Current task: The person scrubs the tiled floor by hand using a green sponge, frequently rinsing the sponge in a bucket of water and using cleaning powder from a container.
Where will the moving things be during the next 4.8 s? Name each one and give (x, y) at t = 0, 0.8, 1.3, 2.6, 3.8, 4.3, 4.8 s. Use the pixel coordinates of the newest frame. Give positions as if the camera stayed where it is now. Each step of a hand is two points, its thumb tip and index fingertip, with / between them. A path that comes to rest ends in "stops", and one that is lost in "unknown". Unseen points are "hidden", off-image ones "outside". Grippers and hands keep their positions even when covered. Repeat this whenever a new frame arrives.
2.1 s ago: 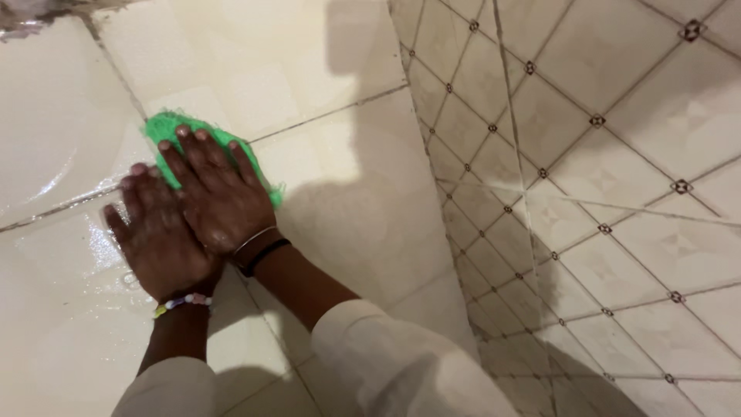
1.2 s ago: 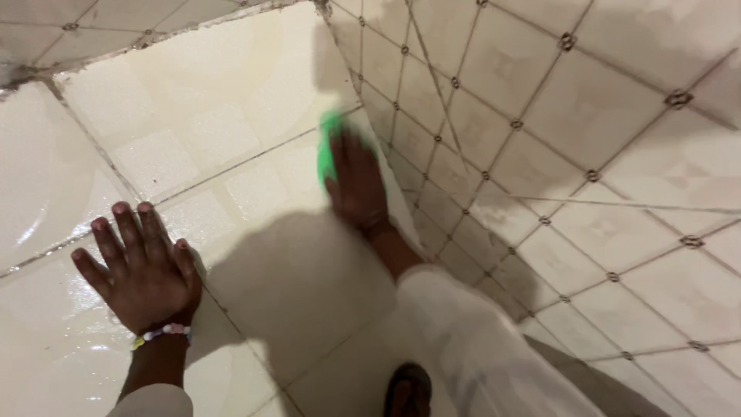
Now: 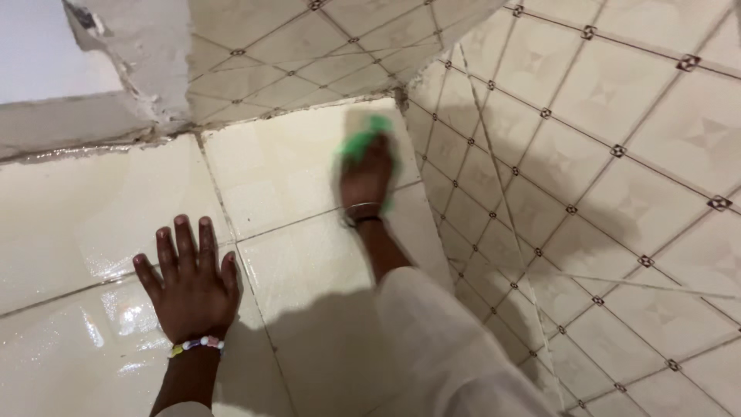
green scrubbing sponge: (367, 151) (85, 221) (199, 190) (177, 187) outside outside outside
left hand: (232, 260)/(207, 223) (183, 306)/(132, 289) (163, 310)/(109, 287) (167, 302)/(137, 266) outside outside outside
right hand: (347, 157)/(369, 135) (61, 265)/(47, 213) (201, 196)/(209, 154) (170, 215)/(134, 194) outside outside outside

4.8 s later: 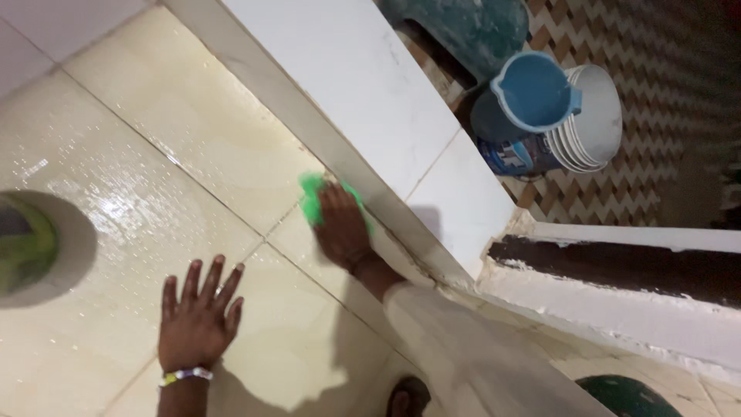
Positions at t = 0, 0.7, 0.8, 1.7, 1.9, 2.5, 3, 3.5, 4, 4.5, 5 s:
green scrubbing sponge: (328, 202) (235, 214) (297, 245) (211, 277) outside outside (271, 400) (160, 321) (215, 190) (218, 212) outside
left hand: (240, 302)/(239, 267) (216, 315)/(197, 284) (215, 314)/(197, 283) (90, 399)/(51, 373) (92, 401)/(57, 370) (147, 412)/(106, 391) (144, 416)/(102, 396) (140, 400)/(99, 379) (95, 394)/(50, 372) (101, 387)/(46, 374) outside
right hand: (318, 228)/(322, 192) (226, 240)/(237, 202) (289, 263)/(291, 232) (183, 324)/(168, 287) outside outside outside/(250, 409) (160, 357)/(127, 330) (195, 213)/(202, 172) (203, 236)/(202, 196) outside

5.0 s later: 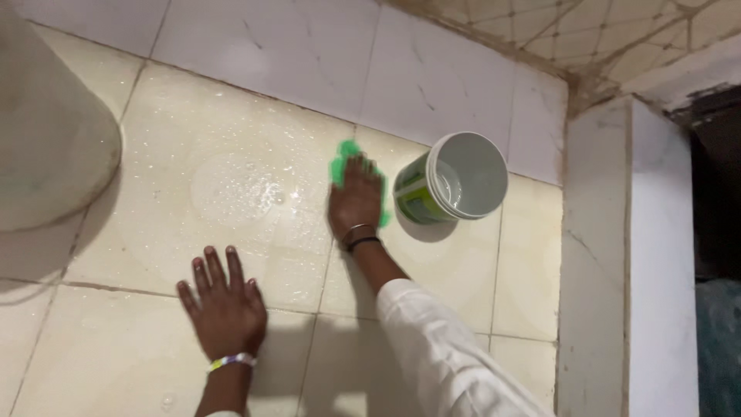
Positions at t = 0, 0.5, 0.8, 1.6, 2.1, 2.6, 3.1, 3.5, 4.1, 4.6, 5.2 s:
green scrubbing sponge: (354, 174) (316, 114) (200, 168) (346, 243) (392, 251) (400, 278) (393, 315) (392, 296) (494, 345) hidden hidden
left hand: (249, 283)/(227, 248) (248, 264)/(209, 236) (244, 268)/(219, 245) (267, 256)/(249, 220) (268, 255)/(252, 217) (273, 257)/(253, 220) (320, 286)/(312, 248) (334, 281)/(328, 244) (451, 268)/(413, 255) unknown
right hand: (335, 184)/(350, 153) (280, 120)/(287, 87) (193, 197)/(176, 164) (333, 257)/(338, 224) (394, 251)/(401, 223) (376, 289)/(385, 263) (373, 340)/(380, 308) (380, 309)/(386, 277) (584, 348)/(570, 275) unknown

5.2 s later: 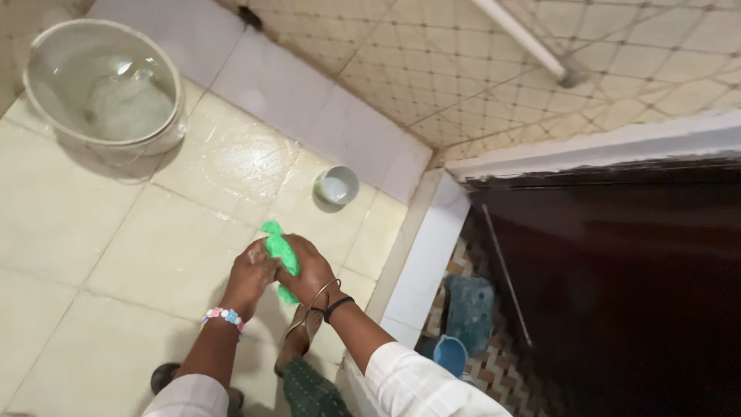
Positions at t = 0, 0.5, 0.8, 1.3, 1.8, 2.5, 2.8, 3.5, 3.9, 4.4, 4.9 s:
green scrubbing sponge: (280, 255) (203, 291) (212, 244) (159, 268) (180, 181) (168, 236) (155, 227) (258, 181) (235, 218) (193, 288) (156, 279)
left hand: (276, 260)/(275, 241) (164, 303)/(162, 291) (165, 291)/(161, 283) (118, 263)/(116, 255) (114, 260)/(99, 248) (131, 252)/(109, 237) (122, 255)/(107, 238) (173, 229)/(159, 211) (172, 223)/(164, 205) (173, 217)/(164, 198) (135, 191)/(144, 186)
right hand: (276, 271)/(286, 232) (195, 290)/(204, 270) (209, 244)/(215, 229) (152, 289)/(140, 270) (171, 193)/(171, 175) (167, 252)/(166, 247) (160, 240)/(150, 226) (247, 191)/(256, 174) (233, 231)/(228, 217) (195, 292)/(184, 283) (146, 282)/(139, 271)

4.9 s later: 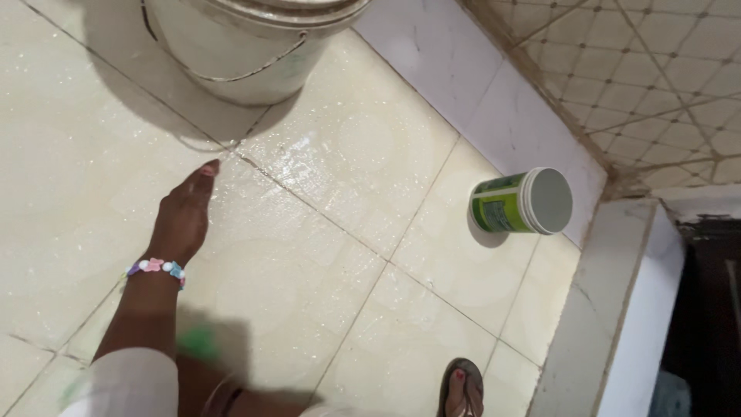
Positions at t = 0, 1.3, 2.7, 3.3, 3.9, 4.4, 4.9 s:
green scrubbing sponge: (193, 345) (377, 158) (448, 180) (114, 356) (164, 332) (353, 202) (364, 201)
left hand: (205, 170)/(214, 168) (306, 187)/(299, 152) (327, 170)/(306, 136) (39, 271)/outside (100, 245)/(108, 205) (162, 274)/(143, 204) (190, 256)/(191, 176)
right hand: (174, 351)/(164, 327) (369, 175)/(369, 154) (431, 180)/(450, 169) (86, 416)/(83, 408) (136, 369)/(132, 330) (337, 213)/(355, 189) (355, 223)/(363, 195)

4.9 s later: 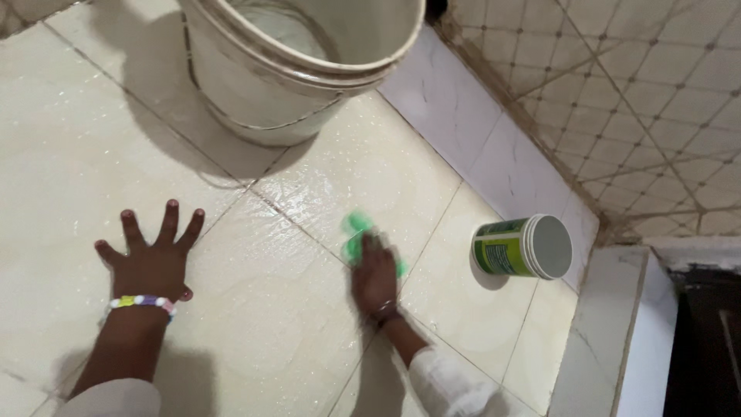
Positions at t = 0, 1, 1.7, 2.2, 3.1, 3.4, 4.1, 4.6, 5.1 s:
green scrubbing sponge: (367, 243) (360, 260) (329, 272) (372, 242) (407, 238) (393, 246) (391, 249) (367, 267) (355, 263)
small green-labelled plastic tub: (522, 248) (522, 248) (522, 248) (522, 248) (522, 248) (522, 248) (511, 262) (450, 325) (470, 250)
left hand: (190, 295)/(199, 214) (318, 269)/(302, 210) (319, 261)/(303, 210) (317, 258)/(301, 211) (314, 232)/(316, 200) (321, 232)/(319, 200) (372, 271)/(382, 241) (362, 273)/(366, 254) (351, 231)/(348, 236)
right hand: (357, 265)/(365, 237) (355, 268)/(367, 240) (304, 292)/(320, 253) (349, 249)/(372, 225) (403, 249)/(406, 227) (442, 246)/(439, 233) (528, 272)/(535, 257) (433, 319)/(433, 292) (455, 291)/(459, 245)

